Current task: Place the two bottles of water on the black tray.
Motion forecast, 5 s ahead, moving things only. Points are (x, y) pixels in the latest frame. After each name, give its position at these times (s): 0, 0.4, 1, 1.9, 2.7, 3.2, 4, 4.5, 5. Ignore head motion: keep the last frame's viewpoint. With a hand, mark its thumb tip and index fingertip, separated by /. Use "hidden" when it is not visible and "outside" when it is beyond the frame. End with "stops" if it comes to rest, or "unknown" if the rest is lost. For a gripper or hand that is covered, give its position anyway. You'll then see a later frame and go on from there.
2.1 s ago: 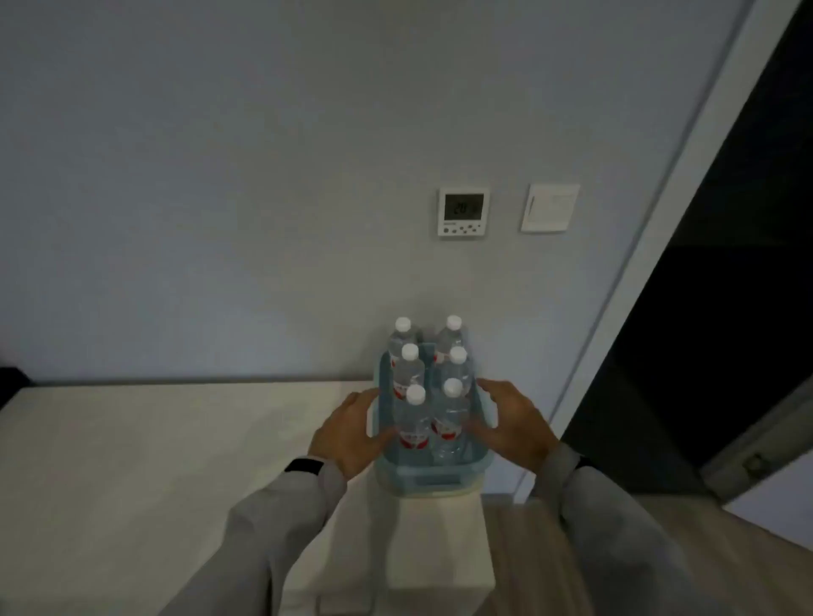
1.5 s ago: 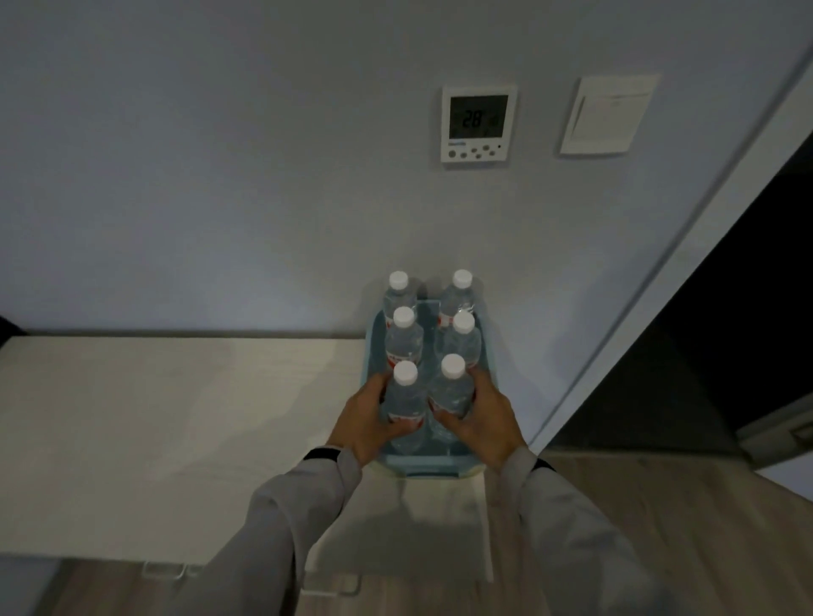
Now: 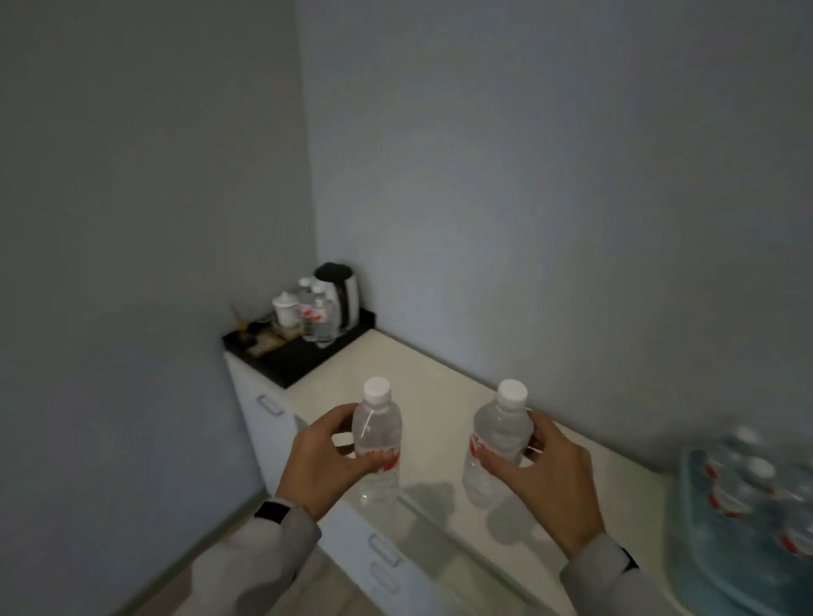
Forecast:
clear water bottle with white cap and red label: (377, 442) (207, 382) (148, 301) (217, 290) (259, 300) (265, 297) (270, 306) stops
clear water bottle with white cap and red label: (497, 443) (311, 377) (227, 310) (251, 305) (280, 314) (285, 311) stops
left hand: (396, 459)/(377, 410) (228, 390)/(211, 360) (166, 311)/(158, 289) (226, 301)/(228, 282) (269, 306)/(270, 294) (275, 306)/(272, 293) (278, 315)/(278, 299) (280, 316)/(289, 300) (282, 317)/(287, 296)
right hand: (480, 458)/(502, 424) (300, 391)/(318, 365) (216, 320)/(237, 301) (245, 306)/(269, 304) (273, 315)/(297, 316) (278, 311)/(301, 312) (280, 316)/(305, 314) (285, 321)/(309, 313) (288, 317)/(309, 306)

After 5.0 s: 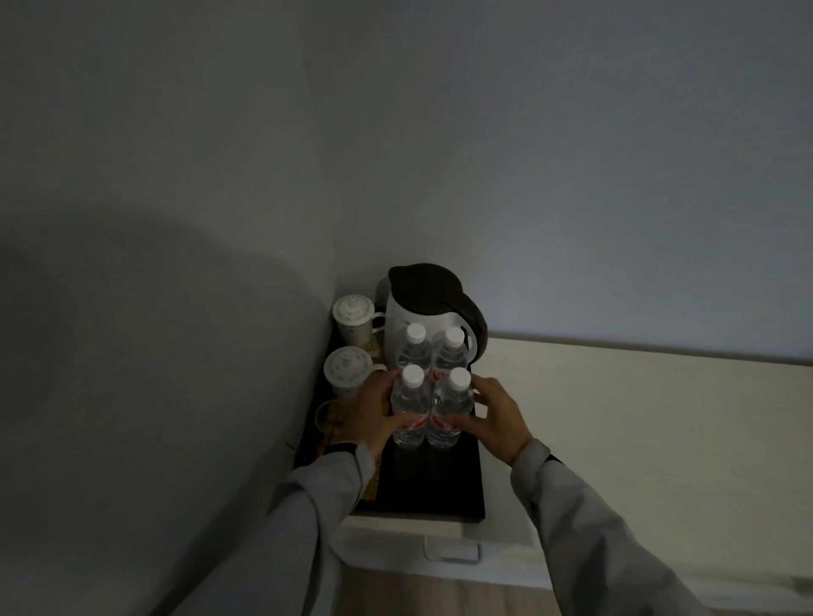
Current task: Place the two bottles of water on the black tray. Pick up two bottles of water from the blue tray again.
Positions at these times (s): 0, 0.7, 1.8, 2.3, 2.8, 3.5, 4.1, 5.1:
clear water bottle with white cap and red label: (451, 409) (449, 405) (448, 406) (448, 405) (446, 406) (447, 406) (443, 388) (443, 388)
left hand: (420, 416)/(410, 376) (417, 411)/(407, 370) (421, 409)/(410, 365) (417, 397)/(409, 365) (417, 396)/(410, 366) (412, 397)/(408, 366) (415, 367)/(408, 341) outside
right hand: (448, 417)/(460, 375) (442, 412)/(453, 370) (447, 411)/(459, 372) (449, 406)/(459, 372) (445, 406)/(456, 373) (446, 404)/(456, 374) (462, 384)/(478, 349) outside

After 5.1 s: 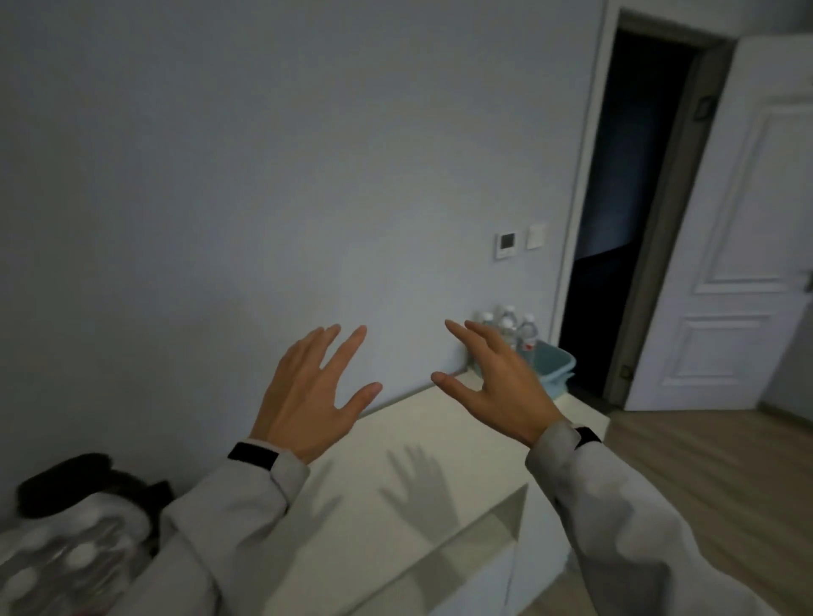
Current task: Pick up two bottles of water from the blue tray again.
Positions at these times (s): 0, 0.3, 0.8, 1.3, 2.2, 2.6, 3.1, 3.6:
clear water bottle with white cap and red label: (504, 339) (504, 339) (504, 339) (504, 339) (513, 342) (511, 342) (517, 315) (467, 387)
clear water bottle with white cap and red label: (526, 338) (526, 338) (526, 338) (526, 338) (529, 340) (533, 333) (542, 300) (499, 345)
left hand: (374, 383)/(357, 329) (502, 353)/(481, 309) (550, 312)/(533, 284) (541, 328)/(518, 315) (529, 331)/(505, 330) (528, 334)/(505, 330) (538, 303)/(513, 299) (495, 367)/(464, 356)
right hand: (438, 375)/(452, 320) (557, 355)/(565, 312) (592, 311)/(592, 284) (568, 318)/(561, 304) (530, 337)/(528, 322) (534, 332)/(531, 318) (549, 299)/(541, 277) (511, 349)/(495, 318)

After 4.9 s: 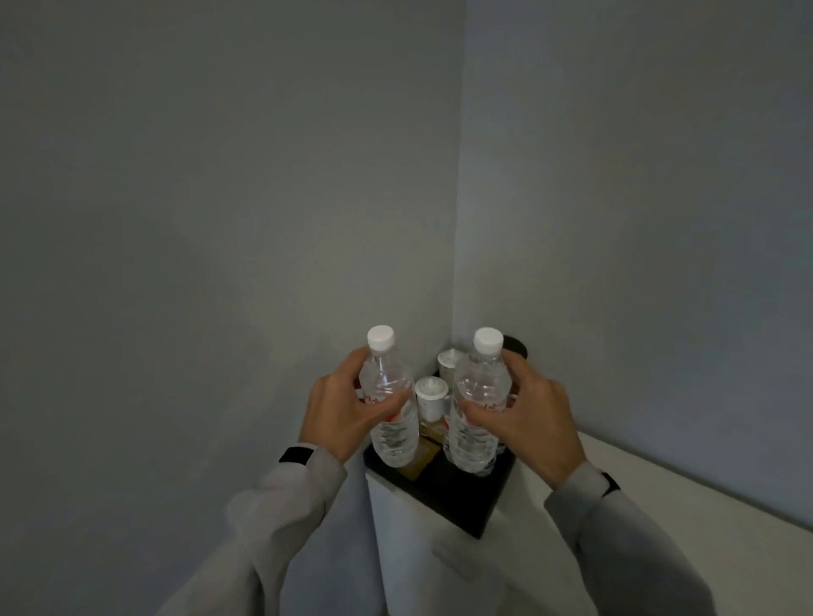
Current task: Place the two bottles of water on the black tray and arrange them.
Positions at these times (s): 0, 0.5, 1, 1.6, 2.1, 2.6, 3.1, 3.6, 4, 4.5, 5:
clear water bottle with white cap and red label: (389, 398) (387, 370) (422, 403) (429, 418) (436, 424) stops
clear water bottle with white cap and red label: (479, 401) (460, 394) (471, 424) (466, 443) (468, 445) (465, 445) stops
left hand: (410, 387)/(389, 353) (401, 367)/(394, 334) (433, 408)/(428, 373) (442, 428)/(438, 389) (448, 430)/(443, 403) (448, 437)/(444, 408) (445, 433)/(442, 406) (443, 428)/(448, 408) (444, 420)/(448, 407) stops
right hand: (459, 401)/(482, 354) (441, 392)/(473, 355) (455, 420)/(490, 394) (451, 443)/(483, 427) (454, 445)/(484, 433) (452, 440)/(481, 430) (449, 442)/(482, 429) (458, 444)/(479, 425) (458, 443)/(477, 422) (456, 437)/(474, 424) (458, 433)/(476, 420)

